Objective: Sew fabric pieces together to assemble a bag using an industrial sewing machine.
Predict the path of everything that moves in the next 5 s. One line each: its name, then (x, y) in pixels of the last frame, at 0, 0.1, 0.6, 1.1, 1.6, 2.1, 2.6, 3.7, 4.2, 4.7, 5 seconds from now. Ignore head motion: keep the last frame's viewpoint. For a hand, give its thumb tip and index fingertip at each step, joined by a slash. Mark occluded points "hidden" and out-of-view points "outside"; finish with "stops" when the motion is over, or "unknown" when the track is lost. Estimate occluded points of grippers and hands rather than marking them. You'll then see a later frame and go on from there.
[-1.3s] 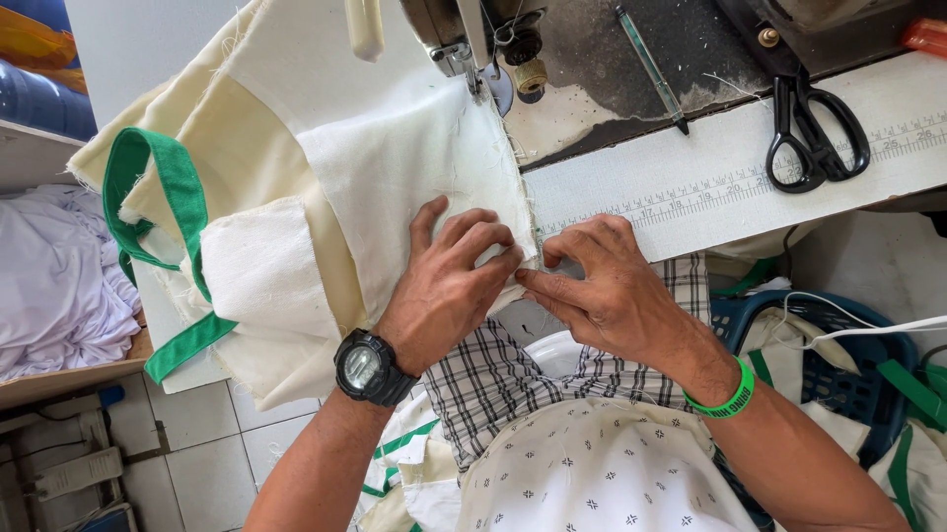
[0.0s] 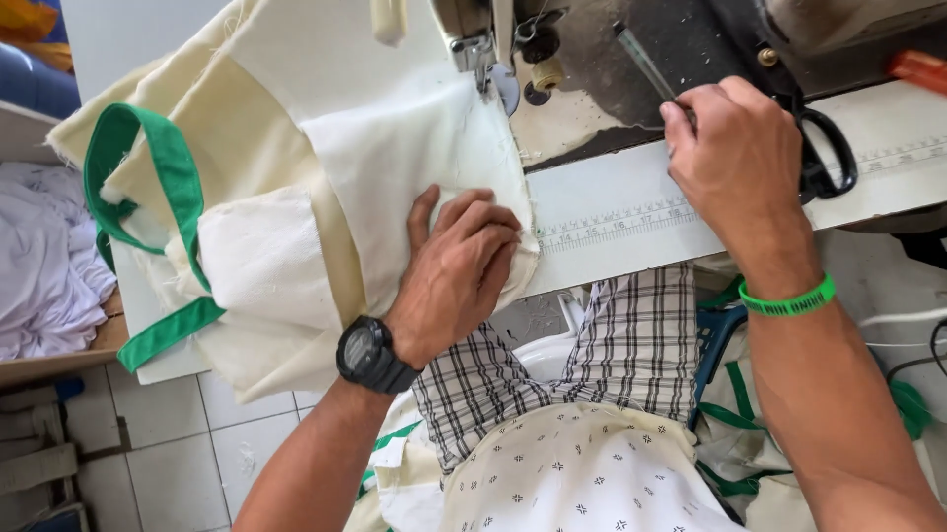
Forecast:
clear ballpoint pen with black ends: (651, 71) (658, 84) (638, 222) (589, 200) (577, 198) (561, 254) (566, 243) (579, 242) (546, 250) (652, 115) (580, 161)
cream and white fabric bag with green handles: (314, 189) (311, 188) (302, 196) (295, 198) (296, 200) (298, 201) (299, 201) (302, 202) (301, 202) (301, 207) (301, 213)
left hand: (513, 246)/(518, 247) (509, 242)/(517, 248) (503, 238)/(511, 252) (508, 241)/(507, 247) (508, 238)/(507, 246) (503, 228)/(505, 230) (508, 247)/(509, 247) (500, 276)/(512, 268) (501, 280)/(519, 261) (506, 260)/(511, 263) (497, 260)/(505, 265)
right hand: (666, 113)/(680, 112) (662, 131)/(680, 134) (582, 214)/(582, 213) (539, 183)/(562, 219) (546, 173)/(555, 210) (529, 259)/(547, 210) (533, 259)/(553, 204) (534, 219)/(553, 244) (515, 226)/(544, 253) (635, 127)/(695, 140) (592, 214)/(613, 203)

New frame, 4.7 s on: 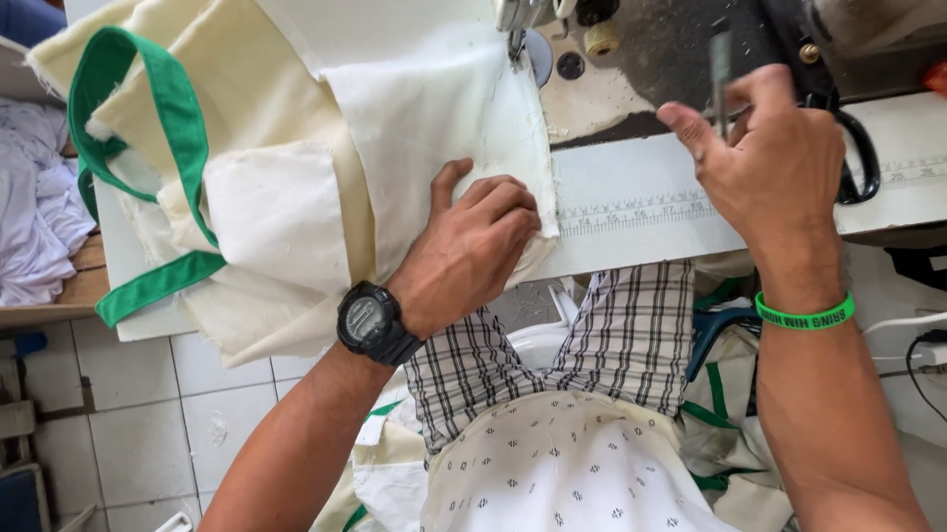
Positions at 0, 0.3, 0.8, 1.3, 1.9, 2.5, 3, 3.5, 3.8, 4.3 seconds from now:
clear ballpoint pen with black ends: (721, 81) (673, 111) stops
left hand: (531, 231)/(536, 234) (525, 228)/(532, 235) (528, 226)/(534, 237) (531, 230)/(537, 241) (529, 235)/(538, 235) (531, 249)/(539, 244) (534, 265)/(542, 257) (531, 216)/(536, 149) (533, 216)/(538, 156) (521, 223)/(553, 189)
right hand: (673, 106)/(730, 126) (621, 191)/(646, 181) (496, 317)/(479, 302) (508, 312)/(489, 295) (536, 312)/(545, 290) (561, 281)/(548, 266) (559, 284)/(547, 268) (533, 300)/(522, 291) (528, 309)/(519, 291) (537, 302)/(536, 301)

